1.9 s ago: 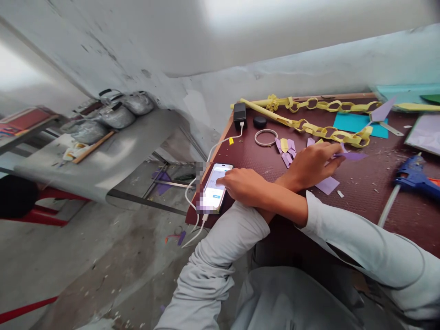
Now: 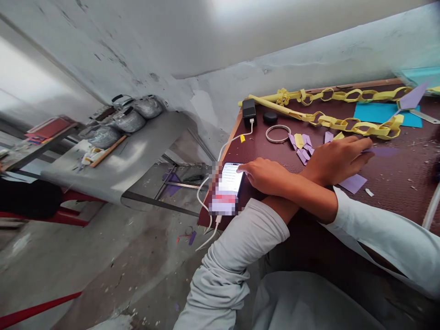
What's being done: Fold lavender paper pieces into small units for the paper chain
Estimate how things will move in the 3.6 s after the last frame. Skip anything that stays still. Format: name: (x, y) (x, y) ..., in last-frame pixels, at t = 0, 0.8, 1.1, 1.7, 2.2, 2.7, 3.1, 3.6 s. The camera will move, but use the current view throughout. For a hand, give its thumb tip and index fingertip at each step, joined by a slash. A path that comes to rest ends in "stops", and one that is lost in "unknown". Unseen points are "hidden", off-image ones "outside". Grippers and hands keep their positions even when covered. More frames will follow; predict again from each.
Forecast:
lavender paper strip: (382, 150) (384, 152) (383, 152) (383, 152) (386, 155) (388, 155) (390, 156) (394, 159)
left hand: (371, 152)/(368, 153) (372, 152)/(369, 151) (370, 152)/(368, 152) (370, 153)/(367, 153) (372, 154)/(369, 154) (375, 154)/(373, 154) (377, 155)/(374, 156) (383, 157)/(376, 158)
right hand: (250, 173)/(237, 170) (246, 182)/(234, 188) (246, 179)/(235, 183) (247, 176)/(237, 179) (241, 194)/(230, 199) (242, 197)/(231, 202) stops

